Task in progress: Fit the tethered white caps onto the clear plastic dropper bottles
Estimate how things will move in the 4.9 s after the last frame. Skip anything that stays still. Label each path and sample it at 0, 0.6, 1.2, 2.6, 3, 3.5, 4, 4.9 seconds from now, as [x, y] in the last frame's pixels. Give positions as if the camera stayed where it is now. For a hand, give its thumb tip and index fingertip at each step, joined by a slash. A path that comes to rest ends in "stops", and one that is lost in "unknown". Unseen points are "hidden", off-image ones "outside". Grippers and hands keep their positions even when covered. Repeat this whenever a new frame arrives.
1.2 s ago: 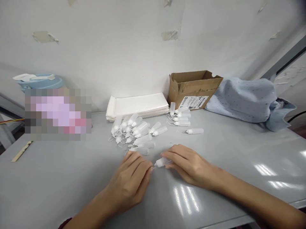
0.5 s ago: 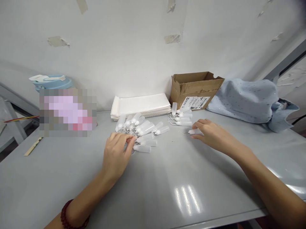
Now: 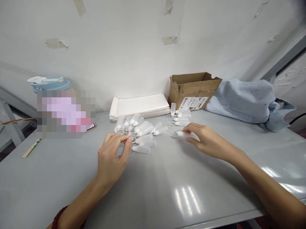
clear dropper bottle with tethered white cap: [185, 134] [169, 152] [168, 154] stops
left hand: [130, 139]/[131, 143] [145, 157]/[150, 157] [148, 161]/[156, 161] [149, 161]/[157, 162] [148, 162]/[156, 163] [149, 163]/[157, 163] [150, 164]/[158, 164] [146, 163]/[155, 161]
right hand: [187, 137]/[183, 135] [174, 155]/[167, 152] [174, 156]/[166, 153] [174, 156]/[166, 155] [175, 157]/[166, 155] [176, 158]/[166, 155] [175, 160]/[165, 156] [172, 165]/[167, 152]

